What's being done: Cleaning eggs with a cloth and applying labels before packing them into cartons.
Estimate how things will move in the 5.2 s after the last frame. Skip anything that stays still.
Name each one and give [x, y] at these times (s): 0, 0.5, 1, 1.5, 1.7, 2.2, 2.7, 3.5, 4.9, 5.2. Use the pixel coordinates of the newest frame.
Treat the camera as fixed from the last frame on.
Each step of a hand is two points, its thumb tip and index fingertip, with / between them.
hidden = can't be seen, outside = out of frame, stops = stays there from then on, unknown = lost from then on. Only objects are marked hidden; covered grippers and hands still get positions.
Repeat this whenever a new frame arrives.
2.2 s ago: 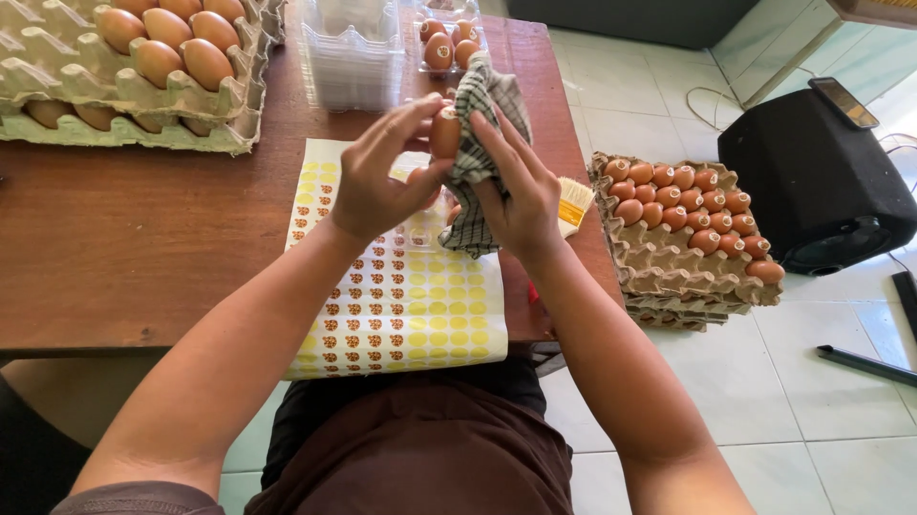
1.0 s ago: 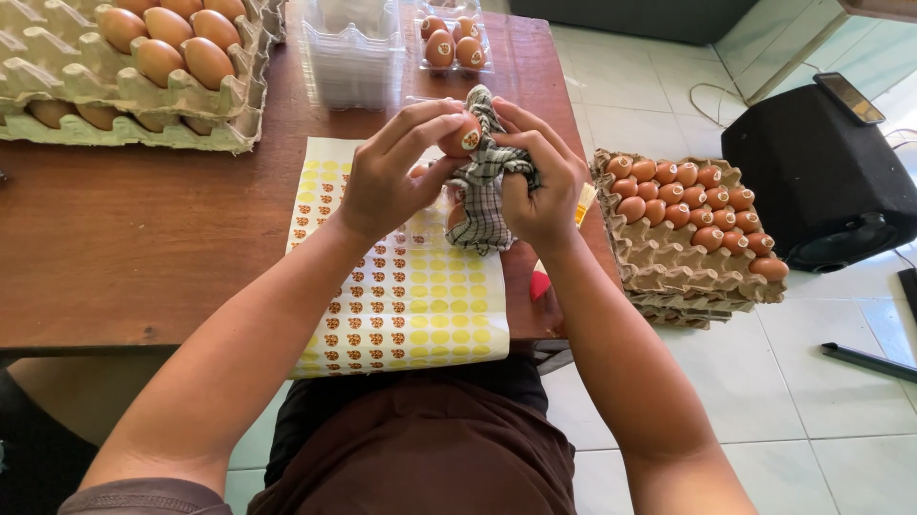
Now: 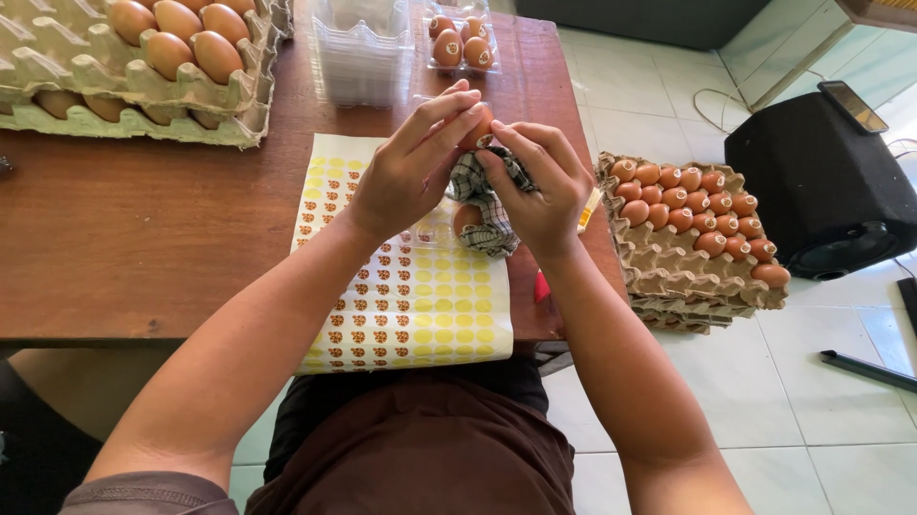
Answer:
black and white checkered cloth: [486, 196] [491, 197] [492, 198] [491, 197] [490, 197] [492, 197] [492, 196] [494, 199] [499, 195] [507, 175]
left hand: [464, 140]/[480, 110] [477, 144]/[486, 117] [477, 144]/[486, 116] [464, 140]/[487, 122] [460, 136]/[486, 117] [468, 138]/[482, 113] [468, 150]/[485, 115] [473, 152]/[487, 121] [473, 155]/[485, 125] [476, 143]/[463, 88]
right hand: [483, 146]/[498, 126] [483, 151]/[498, 145] [483, 149]/[496, 143] [498, 146]/[501, 150] [501, 145]/[502, 147] [495, 144]/[499, 146] [498, 140]/[499, 141] [495, 154]/[502, 154] [523, 134]/[517, 130] [509, 143]/[516, 102]

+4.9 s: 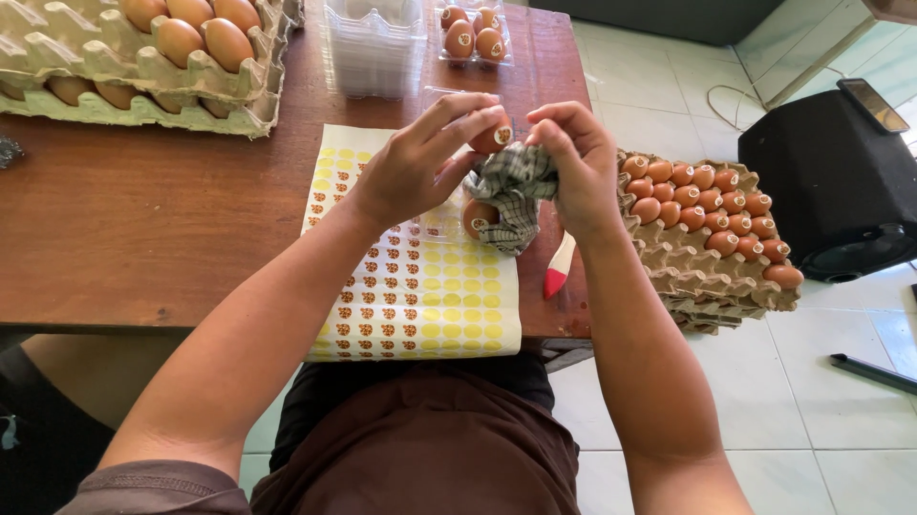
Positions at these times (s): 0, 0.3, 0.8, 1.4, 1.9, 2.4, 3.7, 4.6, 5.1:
brown egg with sticker: [490, 133] [486, 109] [475, 108] [489, 121] [475, 108] [484, 127] [483, 121] [474, 107] [464, 112]
black and white checkered cloth: [512, 189] [521, 169] [501, 200] [511, 201] [501, 201] [507, 207] [510, 209] [507, 209] [500, 207]
left hand: [486, 147]/[500, 117] [489, 136]/[478, 79] [473, 132]/[473, 90] [492, 152]/[464, 81] [490, 144]/[472, 81] [499, 155]/[493, 89] [495, 156]/[482, 87] [473, 136]/[469, 78] [476, 139]/[462, 91]
right hand: [538, 127]/[531, 123] [524, 136]/[532, 94] [527, 154]/[504, 131] [532, 143]/[523, 108] [523, 144]/[505, 116] [526, 141]/[511, 102] [523, 147]/[514, 103] [516, 152]/[503, 117] [509, 165]/[493, 127]

